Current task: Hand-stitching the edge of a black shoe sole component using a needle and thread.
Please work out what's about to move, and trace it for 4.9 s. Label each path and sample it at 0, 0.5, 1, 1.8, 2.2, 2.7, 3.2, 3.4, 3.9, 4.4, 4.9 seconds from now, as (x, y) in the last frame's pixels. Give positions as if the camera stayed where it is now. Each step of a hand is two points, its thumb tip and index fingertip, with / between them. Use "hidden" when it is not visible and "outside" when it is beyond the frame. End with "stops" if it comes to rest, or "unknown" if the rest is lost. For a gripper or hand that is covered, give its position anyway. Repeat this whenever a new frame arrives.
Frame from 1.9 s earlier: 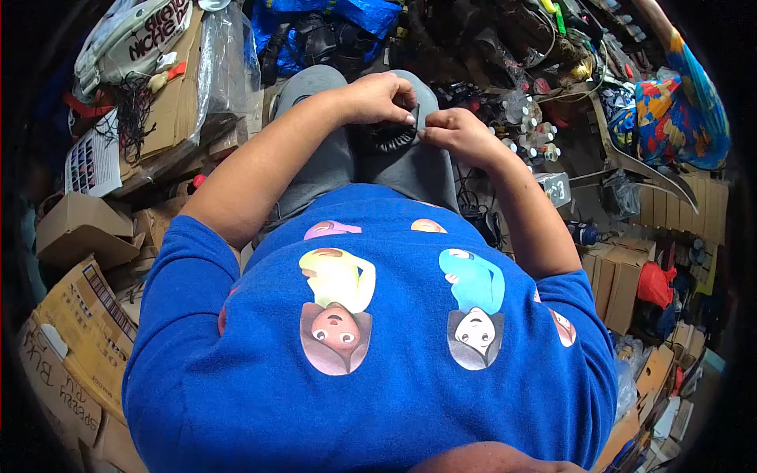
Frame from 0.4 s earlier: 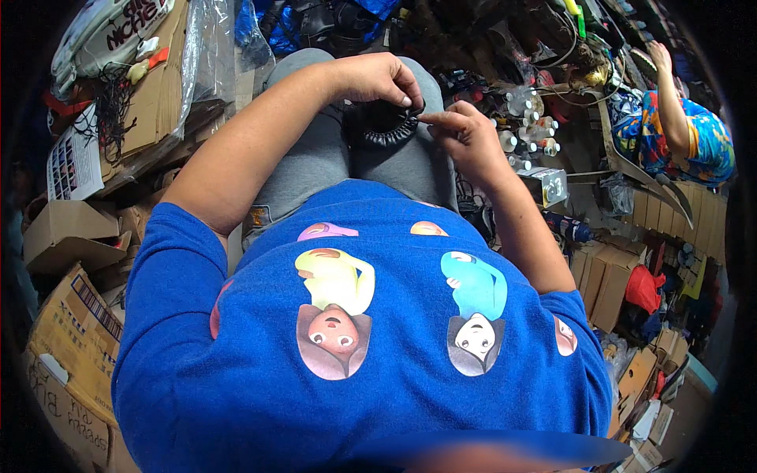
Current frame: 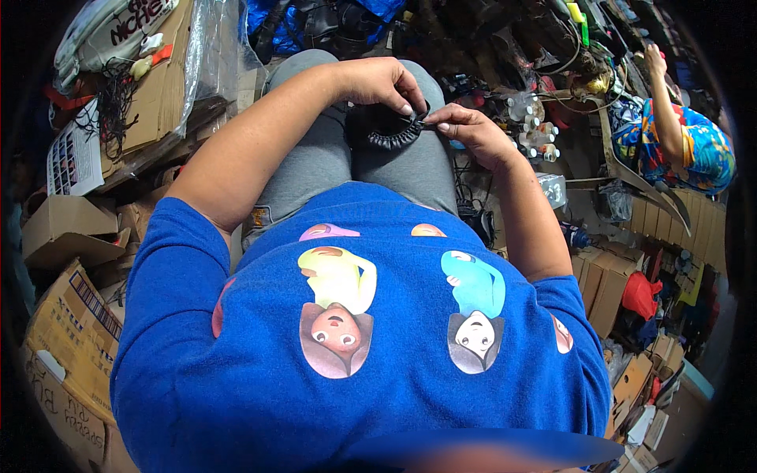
black leather shoe piece: (386, 125) (388, 121) (393, 121) (393, 122) (393, 122) (393, 122) (398, 122) (397, 119) (399, 126) stops
black thread: (423, 111) (416, 121) (293, 105) (294, 100) (294, 100) (296, 99) (305, 99) (304, 100) (319, 90) (310, 87) (318, 85)
metal sewing needle: hidden hidden (394, 115) (403, 122) (403, 120) (404, 120) (418, 121) (423, 121) (415, 122) (432, 127) hidden
left hand: (408, 117)/(422, 112) (359, 88)/(392, 78) (369, 122)/(384, 111) (369, 115)/(393, 113) (366, 113)/(393, 112) (369, 114)/(392, 113) (388, 120)/(403, 116) (383, 122)/(396, 110) (400, 117)/(403, 108) (390, 111)/(390, 108) (397, 119)/(400, 114)
right hand: (438, 131)/(425, 123) (431, 144)/(419, 127) (437, 152)/(417, 128) (447, 135)/(421, 121) (448, 134)/(421, 123) (447, 135)/(422, 122) (436, 142)/(417, 126) (426, 135)/(418, 119) (418, 127)/(420, 122) (436, 158)/(440, 147) (475, 96)/(478, 92)

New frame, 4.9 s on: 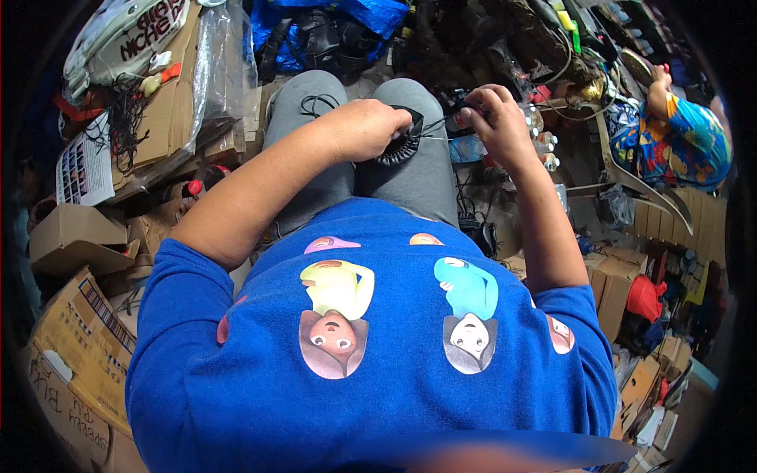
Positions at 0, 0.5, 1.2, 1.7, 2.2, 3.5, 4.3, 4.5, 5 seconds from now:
black leather shoe piece: (402, 140) (389, 138) (384, 134) (384, 134) (382, 144) (380, 145) (384, 132) stops
black thread: (317, 104) (297, 104) (340, 129) (283, 106) (290, 103) (289, 104) (443, 118) (432, 131) (309, 102)
metal sewing needle: hidden hidden (432, 138) (424, 135) (415, 132) hidden hidden hidden hidden
left hand: (394, 134)/(397, 129) (363, 132)/(373, 133) (314, 138)/(316, 129) (84, 110)/(80, 101) (405, 131)/(405, 114) (395, 132)/(404, 122) (356, 44)/(360, 85) (347, 50)/(333, 84) (301, 63)/(308, 62)
right hand: (468, 108)/(471, 104) (438, 141)/(436, 140) (447, 154)/(442, 145) (569, 220)/(572, 213) (434, 136)/(429, 126) (419, 144)/(411, 136) (495, 91)/(467, 95) (503, 98)/(498, 128) (495, 145)/(494, 132)

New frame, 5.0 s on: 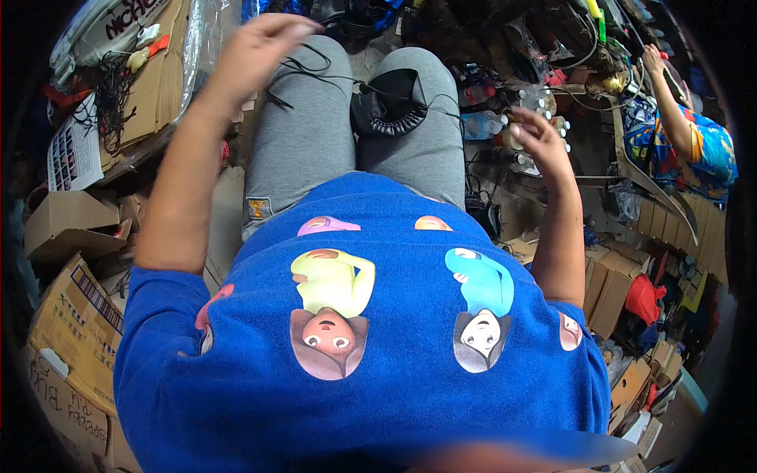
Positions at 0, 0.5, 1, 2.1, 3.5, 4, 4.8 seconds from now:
black leather shoe piece: (389, 105) (393, 114) (398, 119) (395, 115) (396, 106) stops
black thread: (310, 71) (302, 66) (301, 70) (298, 57) (295, 56) (293, 73) (293, 74)
metal sewing needle: hidden hidden hidden (433, 117) (419, 104) hidden hidden
left hand: (301, 28)/(309, 28) (421, 98)/(412, 90) (431, 109)/(423, 102) (409, 106)/(424, 101) (386, 84)/(416, 76) (375, 101)/(388, 93) (382, 103)/(395, 97)
right hand: (509, 128)/(508, 114) (440, 123)/(454, 125) (444, 134)/(462, 143) (457, 129)/(446, 119) (439, 124)/(430, 105) (448, 130)/(428, 109) (448, 119)/(428, 106)

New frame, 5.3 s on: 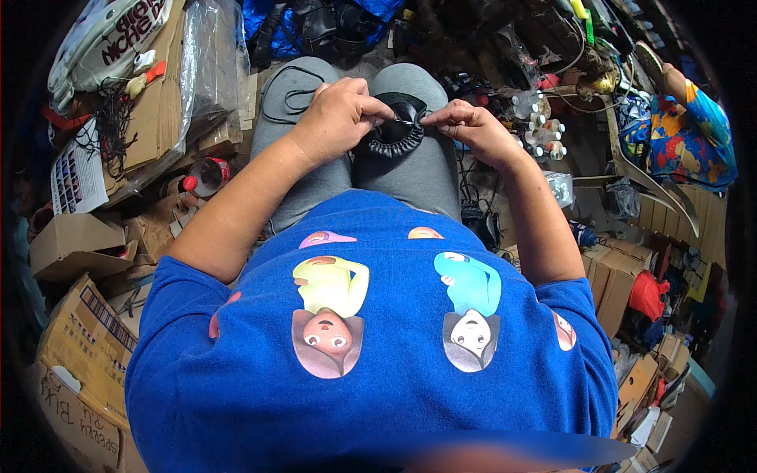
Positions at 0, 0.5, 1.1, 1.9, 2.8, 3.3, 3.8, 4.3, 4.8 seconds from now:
black leather shoe piece: (396, 124) (397, 125) (398, 122) (399, 123) (398, 124) (406, 126) (379, 119) stops
black thread: (290, 95) (291, 95) (293, 94) (297, 91) (303, 89) (293, 91) (311, 117) (347, 109) (368, 112)
metal sewing needle: (405, 121) (407, 119) (424, 118) (438, 120) hidden hidden hidden hidden hidden
left hand: (375, 122)/(389, 117) (381, 124)/(393, 118) (385, 123)/(394, 111) (384, 123)/(383, 117) (391, 123)/(394, 116) (392, 124)/(397, 118) (265, 125)/(273, 119) (307, 46)/(325, 66) (306, 60)/(323, 84)
right hand: (443, 134)/(424, 123) (443, 135)/(423, 123) (431, 134)/(419, 118) (440, 130)/(441, 127) (432, 126)/(433, 124) (441, 132)/(441, 126) (473, 131)/(476, 129) (482, 122)/(474, 108) (419, 111)/(408, 113)

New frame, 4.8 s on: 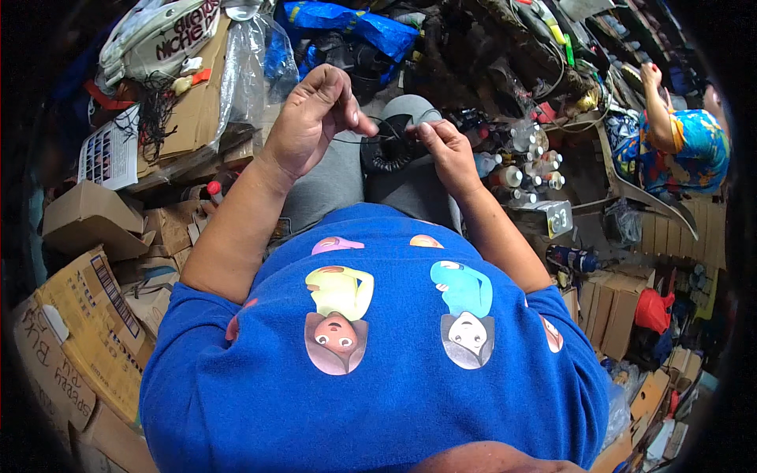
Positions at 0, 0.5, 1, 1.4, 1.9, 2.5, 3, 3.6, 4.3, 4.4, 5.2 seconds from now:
black leather shoe piece: (388, 147) (388, 147) (388, 147) (388, 147) (388, 147) (386, 132) (382, 138) (384, 141) (384, 145) (381, 146) (381, 127)
black thread: (378, 125) (349, 127) (349, 120) (334, 116) (411, 128) (302, 103) (299, 103) (299, 103) (304, 106) (303, 107) (383, 121)
left hand: (333, 75)/(345, 95) (264, 110)/(268, 121) (281, 138)/(275, 132) (98, 118)/(97, 110) (348, 127)/(339, 125) (386, 122)/(389, 106) (397, 130)/(398, 126) (395, 137)/(405, 135) (395, 134)/(401, 129) (395, 135)/(400, 127) (335, 67)/(329, 90)
right hand: (421, 130)/(413, 133) (553, 95)/(541, 96) (477, 167)/(471, 158) (562, 220)/(565, 220) (424, 135)/(429, 147) (432, 125)/(426, 117) (419, 133)/(413, 125) (427, 145)/(414, 136) (418, 139)/(415, 135) (414, 143)/(411, 139) (467, 105)/(466, 130)

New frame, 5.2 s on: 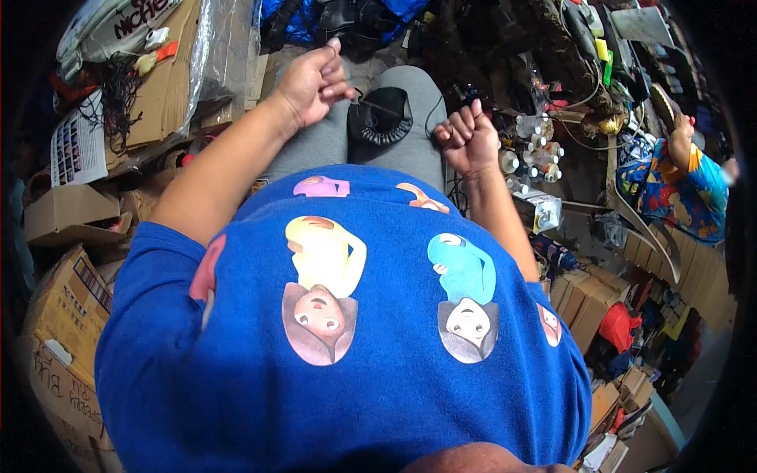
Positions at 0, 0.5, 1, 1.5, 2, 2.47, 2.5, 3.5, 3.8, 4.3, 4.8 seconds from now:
black leather shoe piece: (381, 117) (381, 117) (393, 135) (385, 138) (385, 131) (386, 133) (386, 133) (387, 131) (387, 131) (388, 132) (391, 127)
black thread: (384, 109) (307, 82) (296, 89) (299, 88) (429, 150) (296, 76) (297, 76) (298, 80) (297, 79) (298, 79) (299, 85)
left hand: (336, 42)/(326, 70) (287, 72)/(292, 51) (377, 157)/(385, 141) (413, 120)/(415, 108) (411, 123)/(411, 119) (401, 124)/(415, 122) (401, 124)/(415, 122) (414, 119)/(422, 117) (410, 124)/(421, 120) (410, 123)/(422, 120) (378, 107)/(404, 99)
right hand: (480, 101)/(474, 130) (476, 117)/(479, 98) (415, 131)/(426, 129) (417, 130)/(430, 138) (455, 151)/(453, 151) (433, 146)/(425, 134) (433, 147)/(425, 134) (429, 138)/(424, 127) (431, 134)/(424, 130) (431, 135)/(424, 130) (428, 152)/(422, 133)

